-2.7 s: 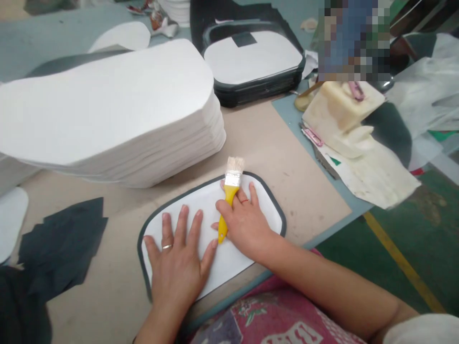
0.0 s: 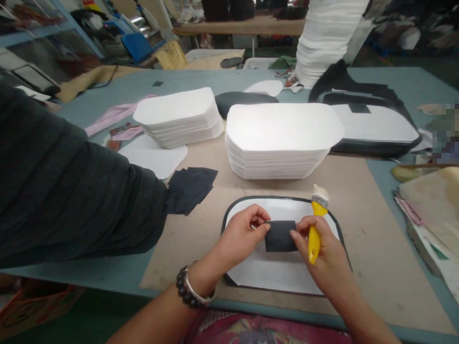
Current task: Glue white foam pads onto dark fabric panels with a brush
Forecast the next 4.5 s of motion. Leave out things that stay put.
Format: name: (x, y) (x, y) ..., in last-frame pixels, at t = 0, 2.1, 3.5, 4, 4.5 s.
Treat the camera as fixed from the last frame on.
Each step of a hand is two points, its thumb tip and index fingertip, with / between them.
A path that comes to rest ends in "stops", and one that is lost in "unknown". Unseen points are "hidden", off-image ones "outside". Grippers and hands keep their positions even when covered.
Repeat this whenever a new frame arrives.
yellow-handled glue brush: (316, 224) (246, 184) (440, 253) (419, 251) (424, 246)
small black fabric patch: (280, 236) (278, 208) (278, 208) (278, 208) hidden
dark oval fabric panel: hidden hidden (324, 296) (348, 289) (307, 249)
right hand: (294, 231)/(300, 230) (206, 220)/(229, 211) (396, 269)/(412, 267) (387, 278)/(409, 279) (384, 254)/(396, 250)

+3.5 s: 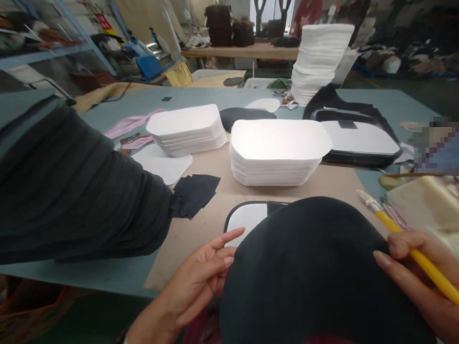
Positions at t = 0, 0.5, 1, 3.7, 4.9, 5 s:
yellow-handled glue brush: (409, 244) (392, 242) (401, 241) hidden (272, 92) (281, 93)
dark oval fabric panel: (316, 282) (336, 280) (302, 249) (278, 246) stops
left hand: (235, 254)/(238, 226) (286, 268)/(286, 253) (235, 226)/(230, 232) (296, 188)/(296, 161) stops
right hand: (376, 260)/(390, 258) (368, 266)/(387, 268) (369, 250)/(380, 247) unknown

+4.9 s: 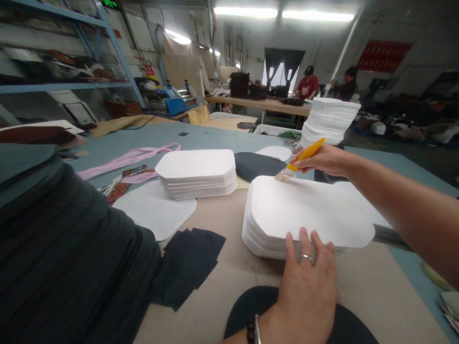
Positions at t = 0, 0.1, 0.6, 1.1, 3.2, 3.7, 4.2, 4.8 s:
yellow-handled glue brush: (302, 157) (311, 159) (375, 174) (391, 232) (353, 209) (392, 238) outside outside
white foam pad: (310, 210) (310, 210) (310, 210) (310, 210) (286, 142) (421, 85) (329, 213) outside
left hand: (339, 279)/(332, 245) (339, 281)/(332, 245) (338, 283)/(331, 244) (337, 190)/(316, 209) (287, 107)/(294, 103) unknown
right hand: (293, 168)/(292, 163) (303, 167)/(301, 163) (365, 178)/(368, 184) (356, 237)/(349, 237) (336, 222)/(338, 216) (362, 230)/(350, 225) outside outside

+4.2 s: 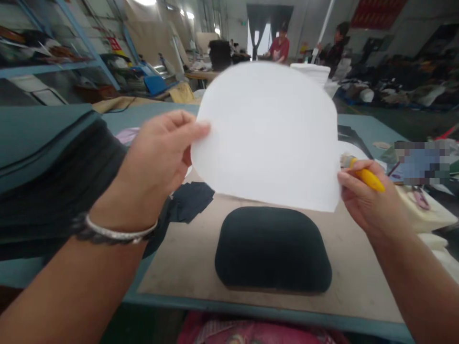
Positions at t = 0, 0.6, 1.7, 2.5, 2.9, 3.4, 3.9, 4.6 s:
yellow-handled glue brush: (361, 173) (352, 255) (340, 252) (342, 246) (345, 245) (341, 245) (336, 246) (285, 225)
white foam pad: (267, 137) (275, 250) (269, 247) (277, 246) (277, 247) (272, 244) stops
right hand: (338, 176)/(353, 171) (330, 262)/(336, 263) (322, 255)/(328, 259) (325, 259)/(334, 260) (327, 259)/(334, 256) (324, 254)/(328, 252) (324, 254)/(322, 253) (278, 233)/(277, 231)

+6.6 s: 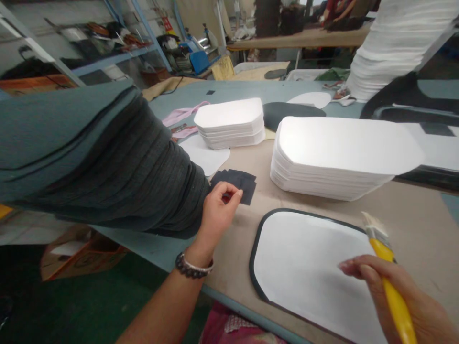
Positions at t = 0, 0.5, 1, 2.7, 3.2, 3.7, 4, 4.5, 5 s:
yellow-handled glue brush: (389, 277) (379, 259) (365, 227) hidden (192, 148) outside outside (433, 303) (430, 301)
small black fabric patch: (239, 186) (328, 252) (326, 231) (319, 228) (319, 228) (319, 228) (319, 228) hidden hidden
dark oval fabric panel: (50, 119) hidden hidden outside hidden (292, 289) (343, 321) (326, 272) (321, 268)
left hand: (239, 190)/(237, 197) (306, 230)/(306, 226) (312, 222)/(309, 228) outside (169, 260)/(155, 275) unknown
right hand: (359, 273)/(350, 266) (346, 258)/(359, 256) (339, 231)/(344, 229) unknown

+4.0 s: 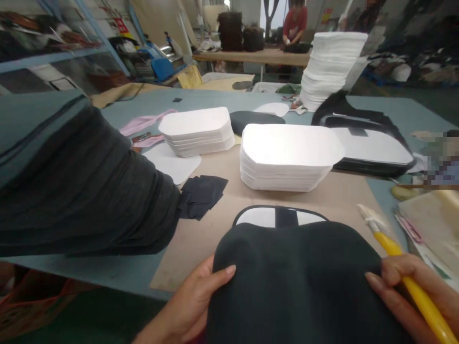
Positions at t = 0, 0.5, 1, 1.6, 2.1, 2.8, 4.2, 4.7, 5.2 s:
yellow-handled glue brush: (402, 269) (364, 260) (363, 259) (376, 261) (379, 259) (341, 206) outside outside (433, 121)
dark oval fabric panel: (298, 287) (290, 255) (288, 253) (289, 249) stops
left hand: (239, 269)/(244, 253) (241, 234)/(233, 242) (238, 229)/(230, 238) (225, 232)/(227, 228) (228, 230)/(231, 225) (289, 255)/(296, 237) unknown
right hand: (373, 285)/(385, 282) (344, 267)/(348, 266) (343, 265)/(348, 267) (349, 260)/(361, 264) (349, 258)/(363, 260) (326, 209)/(323, 206) outside outside (404, 127)/(394, 125)

